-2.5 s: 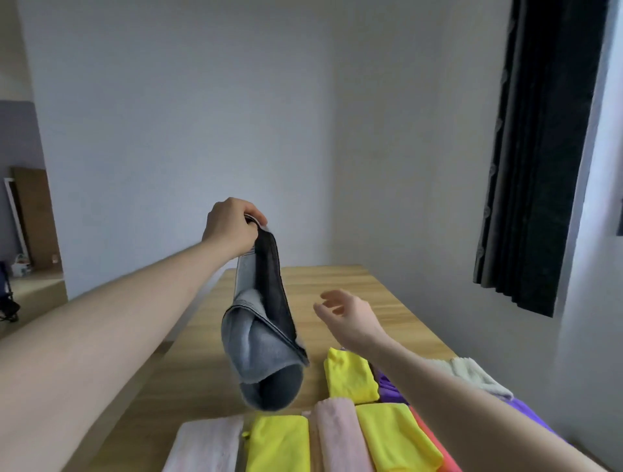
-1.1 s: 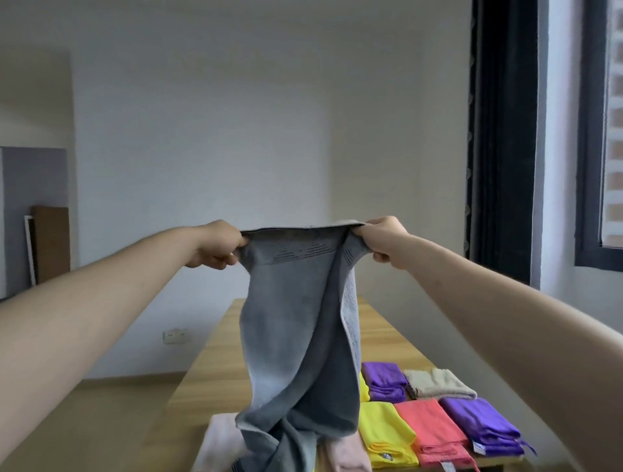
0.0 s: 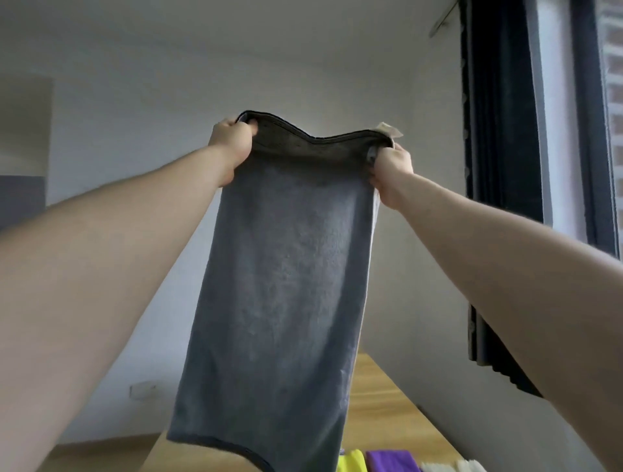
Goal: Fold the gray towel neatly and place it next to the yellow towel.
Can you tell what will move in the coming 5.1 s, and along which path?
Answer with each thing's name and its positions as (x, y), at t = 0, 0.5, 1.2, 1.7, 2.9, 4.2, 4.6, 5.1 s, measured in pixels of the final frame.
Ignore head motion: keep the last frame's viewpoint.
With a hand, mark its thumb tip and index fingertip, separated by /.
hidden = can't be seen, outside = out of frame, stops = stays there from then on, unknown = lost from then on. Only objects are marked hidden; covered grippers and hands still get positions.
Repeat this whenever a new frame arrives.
gray towel: (282, 297) (322, 270) (330, 325) (334, 439) outside outside stops
left hand: (253, 123)/(253, 126) (268, 126)/(268, 131) (267, 173)/(271, 187) (236, 261)/(230, 297) outside outside outside outside
right hand: (379, 158)/(366, 143) (387, 145)/(371, 134) (412, 182)/(408, 183) (440, 257)/(463, 278) outside outside outside outside

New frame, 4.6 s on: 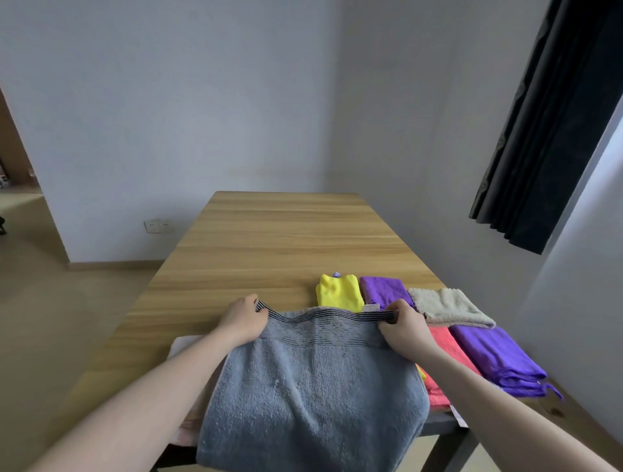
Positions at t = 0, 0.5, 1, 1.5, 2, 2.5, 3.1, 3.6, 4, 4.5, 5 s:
gray towel: (316, 391) (315, 391) (315, 389) (317, 387) (325, 357) (326, 334) (326, 320) (325, 349) (318, 395) (321, 403) (329, 395)
left hand: (262, 306)/(256, 313) (265, 312)/(259, 310) (265, 326)/(268, 317) (263, 299)/(261, 307) (257, 222)/(240, 242) (270, 198)/(255, 211) (276, 187)/(272, 190) (262, 237)/(265, 239) (254, 319)/(261, 319) (236, 430)/(226, 421) (343, 414)/(347, 365)
right hand: (384, 323)/(385, 316) (379, 320)/(384, 316) (380, 322)/(383, 327) (390, 308)/(387, 313) (426, 257)/(430, 266) (422, 223)/(432, 227) (415, 218)/(420, 219) (421, 265)/(426, 267) (421, 348)/(422, 349) (434, 447)/(427, 439) (410, 386)/(418, 363)

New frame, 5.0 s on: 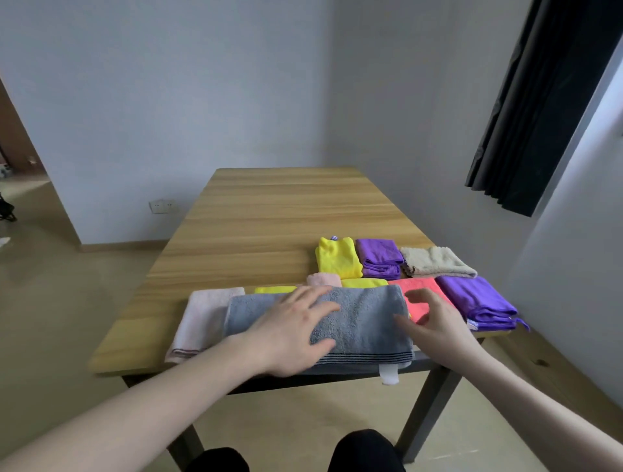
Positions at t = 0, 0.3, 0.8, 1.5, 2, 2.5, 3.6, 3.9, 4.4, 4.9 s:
gray towel: (326, 326) (318, 328) (317, 327) (319, 327) (283, 333) (268, 339) (271, 333) (270, 335) (277, 333) (276, 339)
left hand: (337, 336)/(341, 301) (350, 341)/(351, 299) (349, 340)/(350, 299) (281, 317)/(284, 290) (238, 321)/(233, 305) (226, 317)/(228, 307) (219, 362)/(225, 369) (258, 307)/(263, 287) (267, 318)/(270, 286) (262, 311)/(260, 309)
right hand: (395, 318)/(403, 300) (388, 317)/(406, 297) (386, 323)/(394, 317) (364, 287)/(362, 279) (297, 280)/(302, 270) (243, 310)/(249, 299) (285, 352)/(284, 324) (299, 331)/(290, 319) (302, 306)/(311, 276) (304, 306)/(300, 287)

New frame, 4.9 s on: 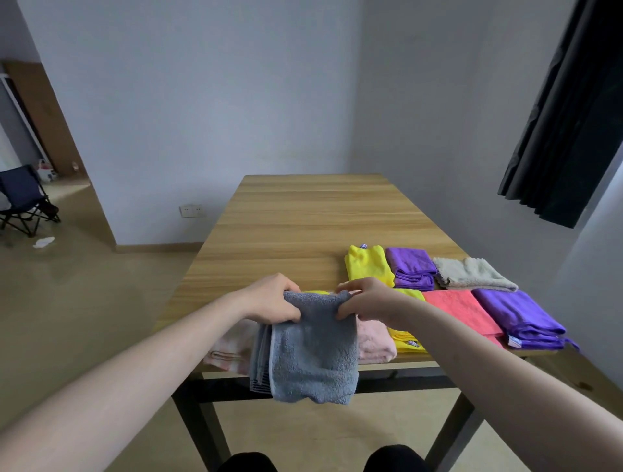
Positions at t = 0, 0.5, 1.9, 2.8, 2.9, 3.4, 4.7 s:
gray towel: (310, 346) (319, 296) (321, 316) (327, 331) (324, 330) (319, 336) (309, 255)
left hand: (297, 318)/(295, 316) (309, 265)/(309, 254) (308, 356)/(313, 332) (323, 335)/(308, 330) (320, 321)/(307, 319) (317, 340)/(307, 316) (312, 223)/(283, 234)
right hand: (338, 315)/(333, 295) (347, 264)/(348, 259) (360, 332)/(339, 314) (341, 338)/(336, 326) (339, 340)/(335, 326) (345, 326)/(344, 310) (365, 301)/(364, 302)

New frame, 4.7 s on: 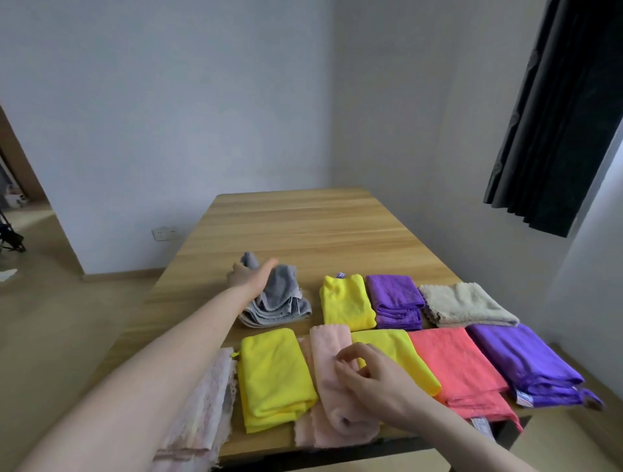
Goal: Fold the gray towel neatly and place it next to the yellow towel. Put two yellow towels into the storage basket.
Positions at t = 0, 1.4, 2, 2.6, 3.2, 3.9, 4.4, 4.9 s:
yellow towel: (275, 378) (275, 378) (275, 378) (276, 360) (258, 271) (591, 23) outside outside
yellow towel: (399, 358) (399, 358) (399, 358) (397, 379) (395, 331) outside outside outside
left hand: (276, 256)/(245, 269) (238, 344)/(249, 318) (264, 364)/(262, 335) (274, 366)/(264, 337) (258, 326)/(257, 305) (425, 195)/(433, 168) (543, 143)/(525, 127) (579, 143)/(575, 140)
right hand: (337, 360)/(338, 358) (360, 409)/(353, 389) (396, 388)/(391, 366) (379, 354)/(367, 327) (402, 310)/(399, 300) outside outside outside

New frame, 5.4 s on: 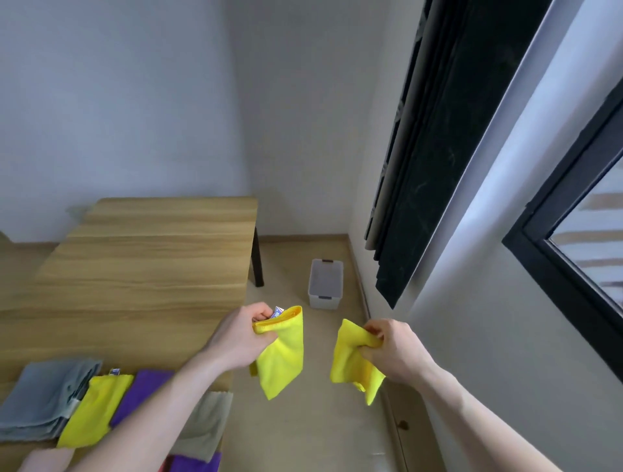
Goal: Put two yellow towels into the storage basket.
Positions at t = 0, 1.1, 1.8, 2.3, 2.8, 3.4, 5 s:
yellow towel: (280, 352) (281, 223) (297, 186) (296, 177) (307, 193) (320, 238) (328, 274)
yellow towel: (357, 360) (318, 219) (326, 176) (316, 164) (327, 188) (330, 238) (329, 280)
left hand: (273, 335)/(273, 328) (277, 213)/(278, 209) (295, 176)/(297, 174) (295, 165)/(299, 168) (308, 183)/(313, 186) (323, 230)/(326, 233) (319, 276)/(327, 272)
right hand: (368, 351)/(365, 343) (327, 221)/(328, 220) (330, 180)/(332, 181) (324, 172)/(324, 168) (333, 192)/(333, 193) (333, 241)/(334, 242) (323, 286)/(328, 283)

